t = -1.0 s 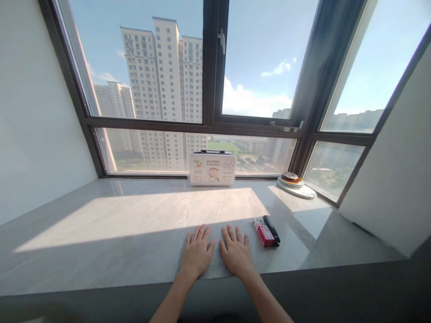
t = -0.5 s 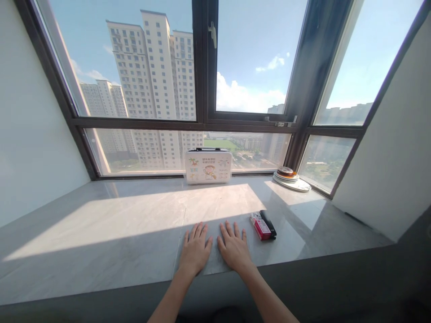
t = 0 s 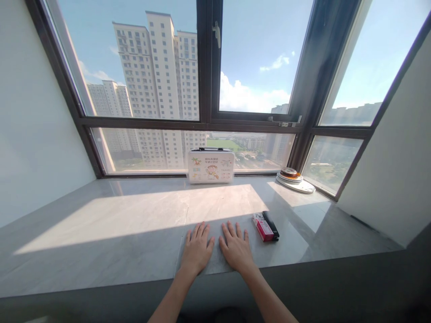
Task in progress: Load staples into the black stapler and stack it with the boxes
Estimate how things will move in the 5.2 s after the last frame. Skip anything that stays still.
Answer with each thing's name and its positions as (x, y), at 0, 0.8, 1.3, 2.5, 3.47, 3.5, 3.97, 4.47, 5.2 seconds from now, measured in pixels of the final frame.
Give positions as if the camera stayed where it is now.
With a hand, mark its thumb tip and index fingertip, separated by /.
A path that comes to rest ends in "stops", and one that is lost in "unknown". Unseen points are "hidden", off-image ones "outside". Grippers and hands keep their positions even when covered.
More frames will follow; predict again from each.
black stapler: (271, 226) (271, 226) (271, 226) (222, 228) (230, 235) (231, 235) (230, 237) (230, 235) (212, 233)
pink and white staple box: (265, 229) (265, 229) (265, 229) (214, 231) (182, 223) (181, 225) (180, 233) (180, 229) (180, 229)
pink and white staple box: hidden hidden hidden hidden (201, 236) (201, 236) (201, 236) (206, 233) (204, 249)
small white staple box: (259, 219) (259, 219) (259, 219) (213, 217) (205, 220) stops

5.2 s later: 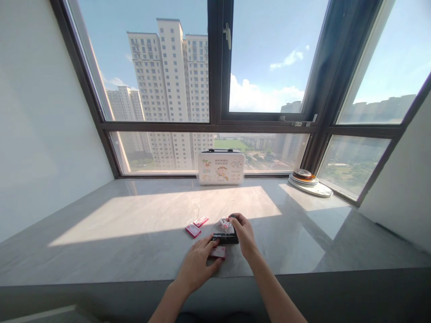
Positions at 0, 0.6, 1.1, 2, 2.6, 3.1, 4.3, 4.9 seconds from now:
black stapler: (226, 237) (236, 236) (236, 236) (236, 236) (236, 236) (235, 235) (241, 236) (242, 237)
pink and white staple box: (193, 231) (193, 231) (193, 231) (193, 231) (193, 231) (193, 231) hidden (200, 241)
pink and white staple box: (218, 252) (217, 254) (230, 251) (212, 250) (223, 248) (228, 250) (208, 228) (205, 243)
left hand: (219, 261)/(222, 242) (219, 261)/(218, 250) (215, 259)/(217, 246) (215, 257)/(217, 244) (220, 246)/(218, 256) (222, 245)/(221, 242) (212, 228)/(209, 228) (207, 243)/(201, 231)
right hand: (231, 220)/(228, 220) (226, 249)/(229, 256) (240, 244)/(242, 248) (216, 247)/(217, 248) (232, 240)/(237, 256) (243, 222)/(243, 224) (240, 236)/(245, 234) (240, 237)/(245, 235)

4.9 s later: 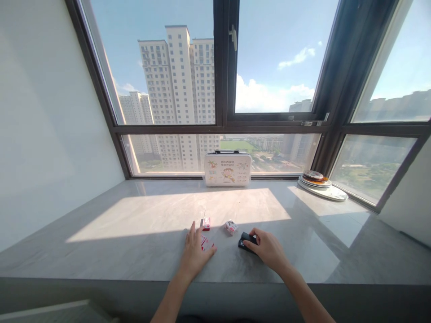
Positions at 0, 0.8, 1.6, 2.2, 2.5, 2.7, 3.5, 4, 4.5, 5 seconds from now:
black stapler: (249, 241) (248, 242) (244, 232) (216, 240) (197, 237) (193, 237) (195, 231) (195, 237) stops
pink and white staple box: (205, 243) hidden hidden hidden hidden hidden (176, 243) stops
pink and white staple box: (205, 223) (206, 223) hidden hidden hidden hidden (182, 227) stops
pink and white staple box: (210, 246) hidden hidden hidden hidden hidden hidden (185, 245) stops
small white staple box: (230, 228) (230, 228) (232, 228) (208, 229) (190, 227) stops
left hand: (212, 246)/(206, 233) (214, 245)/(209, 223) (233, 239)/(226, 222) (209, 236)/(211, 226) (189, 232)/(194, 226) (186, 230)/(190, 226) (201, 241)/(205, 229) (234, 243)/(233, 229) stops
right hand: (246, 241)/(251, 240) (247, 242)/(252, 241) (239, 223)/(243, 227) (215, 237)/(212, 242) (195, 235)/(193, 240) (192, 234)/(190, 239) (224, 233)/(220, 229) (241, 244)/(241, 231) (241, 244)/(242, 230) unknown

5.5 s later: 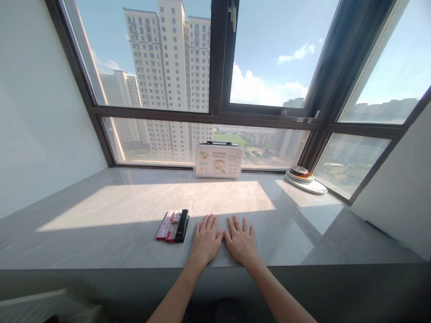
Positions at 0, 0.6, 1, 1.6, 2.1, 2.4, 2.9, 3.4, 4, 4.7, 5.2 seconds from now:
left hand: (222, 231)/(219, 218) (221, 223)/(220, 212) (220, 221)/(220, 211) (220, 221)/(220, 212) (220, 223)/(220, 214) (222, 226)/(220, 215) (219, 224)/(219, 214) (220, 235)/(220, 222) (218, 235)/(219, 223) (218, 236)/(219, 223) (221, 244)/(222, 234)

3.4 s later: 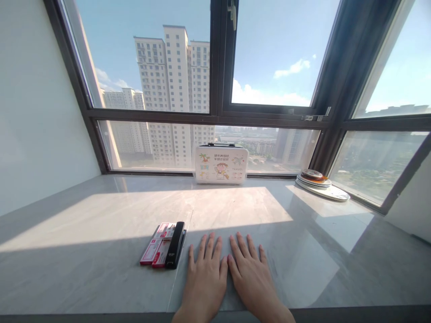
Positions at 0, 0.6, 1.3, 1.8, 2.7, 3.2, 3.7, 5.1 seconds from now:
black stapler: (176, 245) (176, 245) (176, 245) (174, 247) (225, 234) (237, 240) stops
pink and white staple box: (162, 255) (162, 255) (162, 255) (162, 255) (162, 255) (162, 255) (201, 273) (236, 264)
left hand: (225, 259)/(224, 239) (223, 258)/(223, 240) (223, 259)/(222, 240) (227, 271)/(227, 256) (220, 264)/(222, 247) (203, 256)/(196, 237) (203, 283)/(209, 278) (217, 267)/(217, 251)
right hand: (232, 259)/(230, 239) (231, 258)/(231, 239) (232, 259)/(230, 240) (169, 233)/(184, 220) (228, 224)/(227, 223) (281, 240)/(277, 236) (241, 262)/(243, 273) (249, 264)/(246, 258)

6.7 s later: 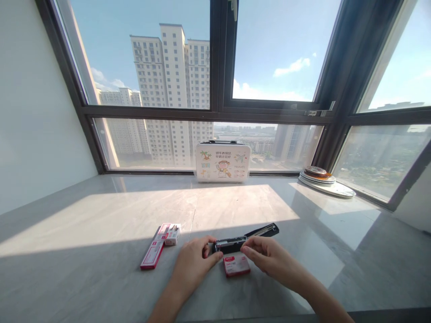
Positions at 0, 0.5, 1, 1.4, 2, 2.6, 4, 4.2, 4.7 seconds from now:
black stapler: (241, 240) (232, 241) (240, 247) (256, 246) (238, 253) stops
pink and white staple box: (152, 255) (152, 255) (152, 255) (152, 255) (152, 255) (181, 275) (227, 268) stops
pink and white staple box: (162, 232) (162, 232) (162, 232) (162, 232) (162, 232) (162, 232) (154, 259) (174, 275) (226, 259)
pink and white staple box: (236, 265) (236, 265) (236, 265) (216, 259) (228, 263) (227, 277) (227, 277) (227, 277) hidden
left hand: (221, 253)/(219, 246) (222, 252)/(219, 247) (215, 261)/(226, 246) (219, 274)/(226, 246) (236, 285)/(229, 245) (178, 288)/(183, 273) (153, 270)/(154, 258) (176, 281)/(172, 256) (237, 288)/(233, 244)
right hand: (246, 249)/(244, 255) (232, 231)/(238, 233) (233, 239)/(239, 239) (254, 237)/(256, 252) (241, 240)/(237, 240) (238, 249)/(238, 241) (236, 251)/(235, 243) (236, 251)/(236, 242) (236, 253)/(233, 253)

